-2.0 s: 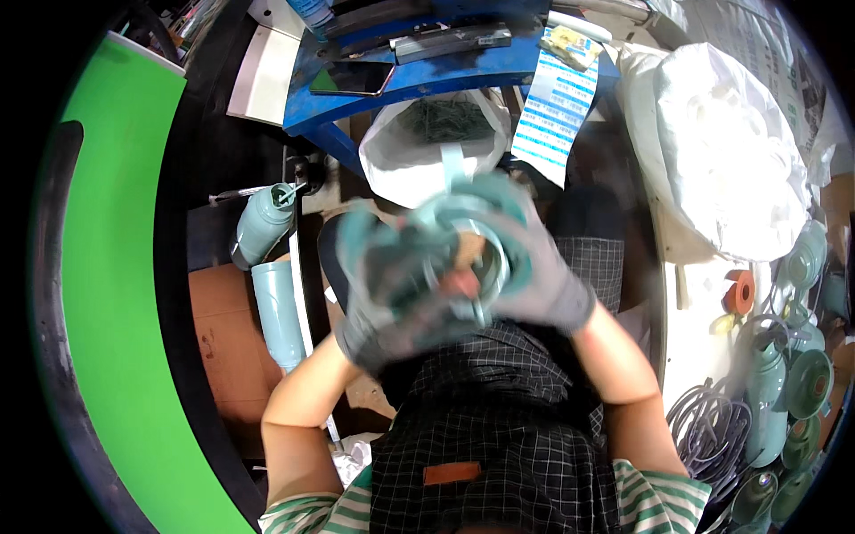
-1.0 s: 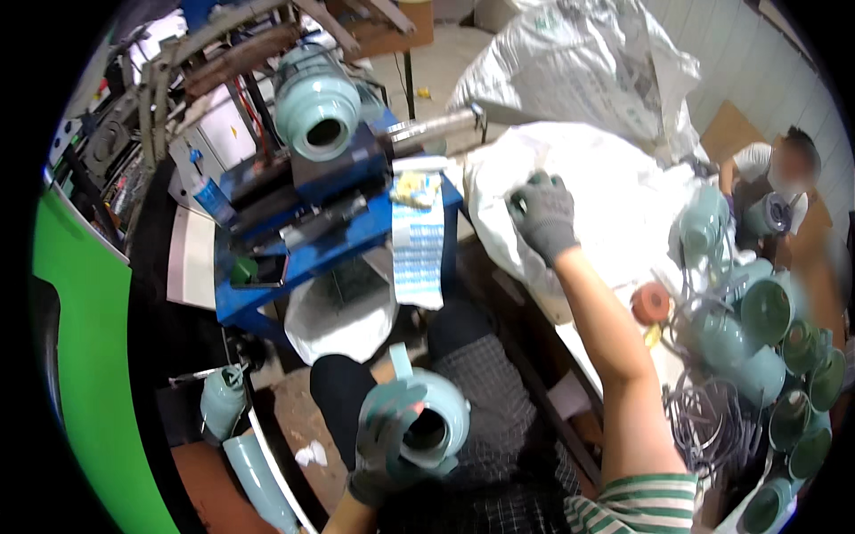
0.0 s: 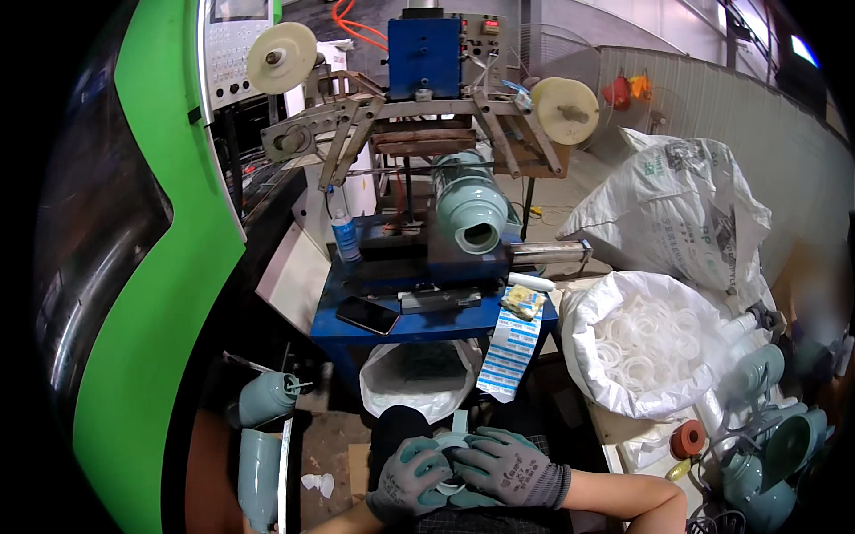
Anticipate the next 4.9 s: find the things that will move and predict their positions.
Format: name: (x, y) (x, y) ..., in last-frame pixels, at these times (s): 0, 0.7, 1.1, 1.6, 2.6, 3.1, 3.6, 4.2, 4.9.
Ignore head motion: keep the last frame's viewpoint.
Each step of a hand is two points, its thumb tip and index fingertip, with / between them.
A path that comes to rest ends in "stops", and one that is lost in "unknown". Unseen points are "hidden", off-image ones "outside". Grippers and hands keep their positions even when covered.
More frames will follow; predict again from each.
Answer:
pale green thermos shell: (452, 467) (454, 467) (456, 468) (498, 468) (489, 488) (469, 455) (462, 457) (621, 346) (470, 203)
pale green thermos shell: (469, 203) (469, 203) (469, 203) (469, 203) (469, 203) (469, 203) (469, 203) (470, 203) (454, 483)
blue and white barcode sticker: hidden hidden hidden hidden hidden (422, 413) (431, 428) hidden hidden
left hand: (447, 492)/(450, 472) (439, 466)/(443, 443) (436, 466)/(442, 451) (495, 456)/(490, 421) (486, 352)/(487, 343) (410, 411)/(413, 411) (398, 439)/(381, 413) (497, 281)/(485, 245) (437, 518)/(441, 512)
right hand: (469, 488)/(456, 470) (455, 489)/(458, 475) (463, 492)/(459, 476) (513, 494)/(550, 446) (561, 533)/(569, 482) outside/(551, 481) outside/(544, 483) (667, 456)/(685, 421) (485, 207)/(473, 208)

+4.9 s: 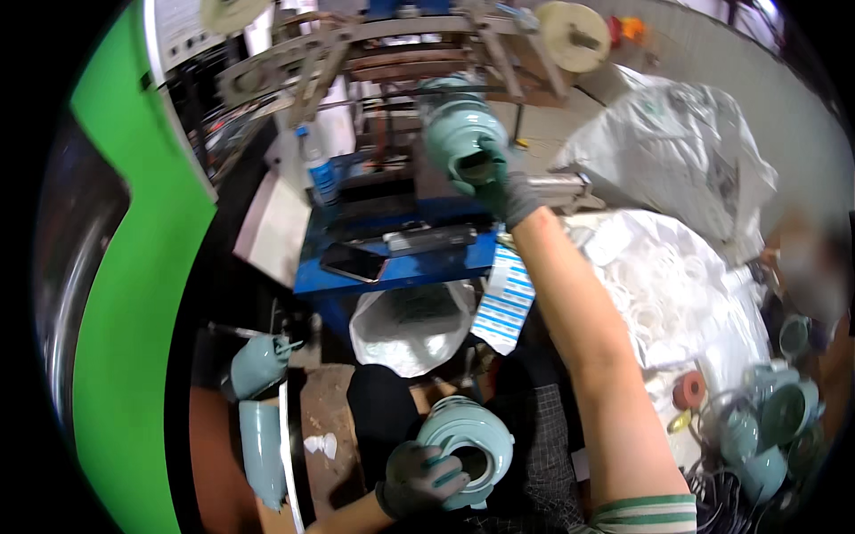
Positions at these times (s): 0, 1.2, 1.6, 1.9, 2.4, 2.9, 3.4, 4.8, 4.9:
pale green thermos shell: (461, 131) (473, 143) stops
pale green thermos shell: (465, 447) (475, 443) (473, 441) (473, 441) (504, 459) (460, 439) (477, 460) hidden hidden
gray curved plastic handle: hidden (706, 440) (634, 360) (390, 286) (447, 350) (608, 452) (466, 349) hidden hidden
left hand: (450, 484)/(453, 478) (442, 485)/(440, 469) (470, 406)/(431, 336) (368, 363)/(374, 351) (426, 365)/(443, 380) (529, 483)/(525, 467) (443, 488)/(416, 430) (273, 475)/(270, 494) (259, 475)/(255, 494)
right hand: (480, 135)/(466, 136) (673, 462)/(684, 458) (633, 410)/(641, 400) (489, 460)/(504, 394) (510, 480)/(518, 434) (528, 456)/(528, 419) (516, 395)/(498, 357) (684, 344)/(693, 334) (692, 341)/(701, 331)

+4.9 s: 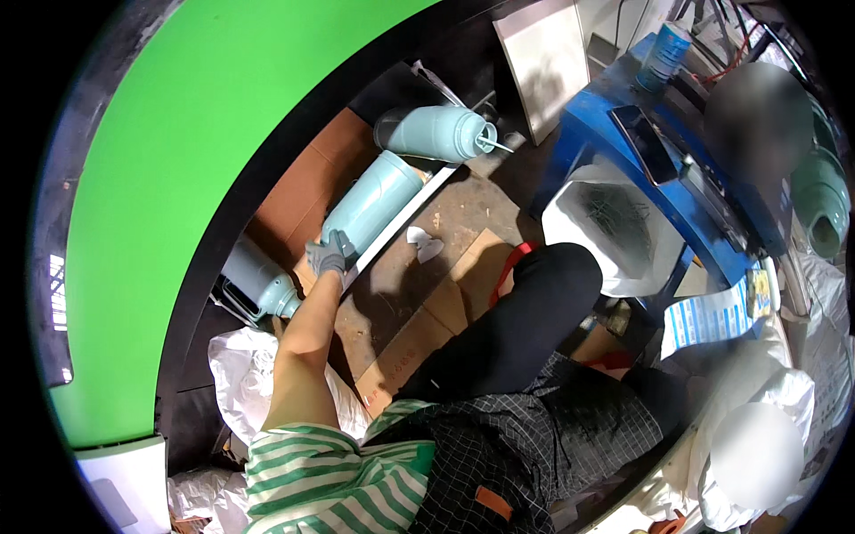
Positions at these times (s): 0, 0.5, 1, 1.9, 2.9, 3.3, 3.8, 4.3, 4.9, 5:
pale green thermos shell: (370, 204) (376, 200) (592, 253) (622, 382) (649, 424) (640, 446) (618, 418) (623, 407) (620, 388) (624, 389)
white plastic ring: hidden hidden hidden hidden hidden hidden (693, 434) (636, 409) hidden hidden
left hand: (339, 225)/(317, 238) (346, 206)/(328, 204) (461, 338)/(461, 293) (569, 418)/(601, 397) (590, 469)/(664, 401) (583, 490)/(658, 442) (584, 443)/(638, 417) (587, 434)/(613, 417) (598, 405)/(634, 380) (609, 387)/(640, 372)
right hand: (726, 503)/(734, 504) (717, 441)/(723, 430) (593, 383)/(624, 334) (590, 391)/(638, 370) (633, 458)/(684, 419) (764, 434)/(770, 424) (710, 454)/(716, 433) (602, 463)/(632, 443) (595, 440)/(616, 424) (595, 440)/(615, 425)

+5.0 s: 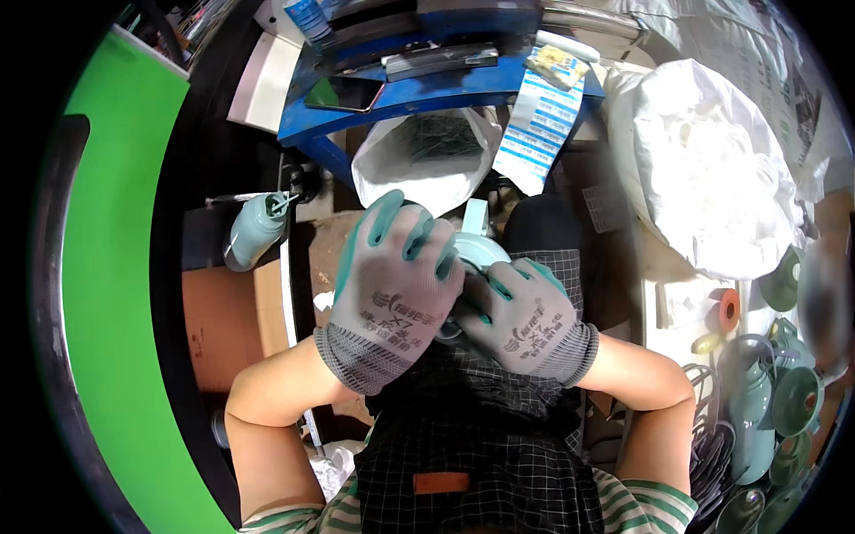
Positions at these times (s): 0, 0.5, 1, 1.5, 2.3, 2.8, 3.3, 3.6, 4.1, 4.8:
pale green thermos shell: outside outside outside outside outside outside outside outside (433, 305) (454, 310)
pale green thermos shell: (470, 274) (467, 289) (467, 289) (467, 289) (493, 285) (478, 298) (525, 266) (714, 164) outside outside
blue and white barcode sticker: hidden hidden hidden (436, 177) (431, 233) (427, 276) hidden hidden hidden hidden
left hand: (433, 290)/(442, 254) (451, 256)/(455, 237) (512, 139)/(507, 110) (443, 181)/(443, 184) (528, 407)/(531, 387) (408, 284)/(409, 273) (441, 191)/(422, 144) (518, 28)/outside (436, 334)/(413, 323) (425, 360)/(413, 351)
right hand: (479, 337)/(469, 314) (545, 225)/(552, 190) (564, 139)/(558, 136) (607, 244)/(583, 231) (553, 406)/(578, 352) (523, 416)/(581, 350) (581, 419)/(632, 314) (731, 344)/(751, 304) (582, 21)/(592, 3) (634, 297)/(662, 287)

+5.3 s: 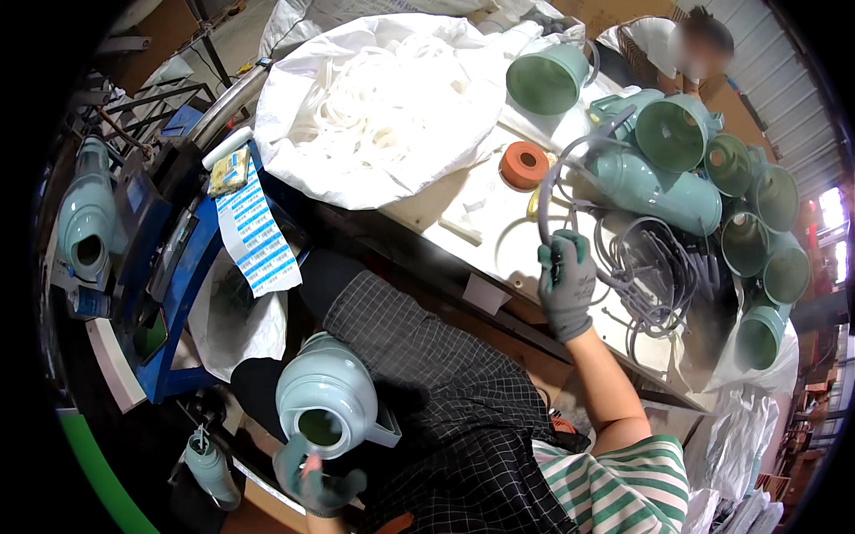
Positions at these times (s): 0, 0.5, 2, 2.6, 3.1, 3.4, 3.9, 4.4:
pale green thermos shell: (327, 394) (327, 394) (354, 451) (299, 461) (593, 49) hidden hidden hidden
pale green thermos shell: (211, 467) (211, 467) (211, 467) (211, 467) (211, 467) (211, 467) (211, 491) (279, 445)
gray curved plastic handle: (561, 160) (182, 348) (223, 370) (177, 498) hidden hidden hidden hidden
left hand: (356, 467)/(306, 454) (191, 437)/(190, 425) (368, 490)/(317, 456) (277, 467)/(262, 443) (236, 436)/(221, 426) (250, 441)/(227, 450) (221, 499)/(211, 497) (340, 449)/(275, 453)
right hand: (540, 257)/(548, 245) (318, 437)/(271, 374) (282, 371)/(258, 350) (293, 346)/(285, 272) (513, 107)/(524, 80) (536, 86)/(545, 63) (392, 229)/(377, 198) (314, 457)/(248, 406)

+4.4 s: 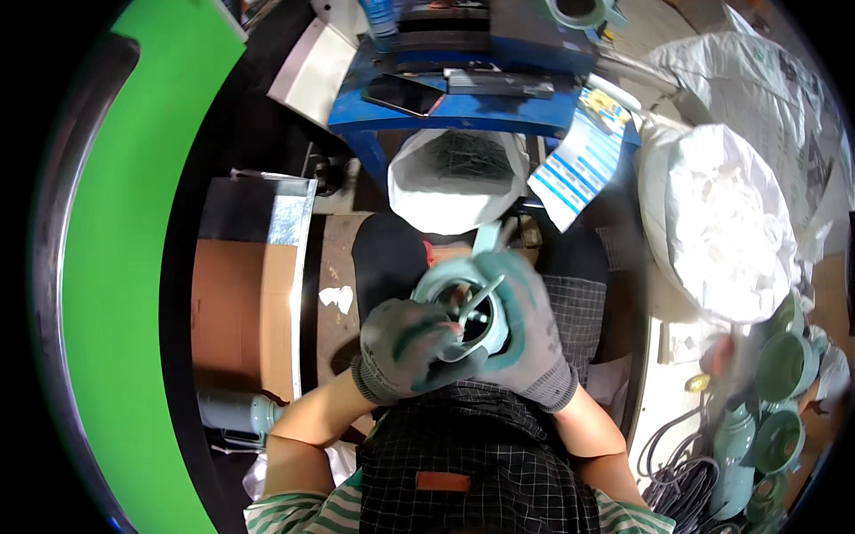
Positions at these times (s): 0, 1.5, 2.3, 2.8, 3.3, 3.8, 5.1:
pale green thermos shell: (461, 307) (472, 225) (521, 322) (506, 302) (491, 295) (499, 291) (487, 311)
left hand: (476, 363)/(451, 308) (492, 300)/(458, 207) (530, 383)/(533, 301) (500, 348)/(507, 308) (507, 344)/(484, 276) (468, 300)/(481, 275) (506, 201)/(506, 191)
right hand: (455, 343)/(489, 255) (483, 272)/(496, 195) (730, 227)/(731, 220) (532, 336)/(535, 308) (504, 347)/(502, 319) (503, 346)/(505, 318) (621, 236)/(619, 225)

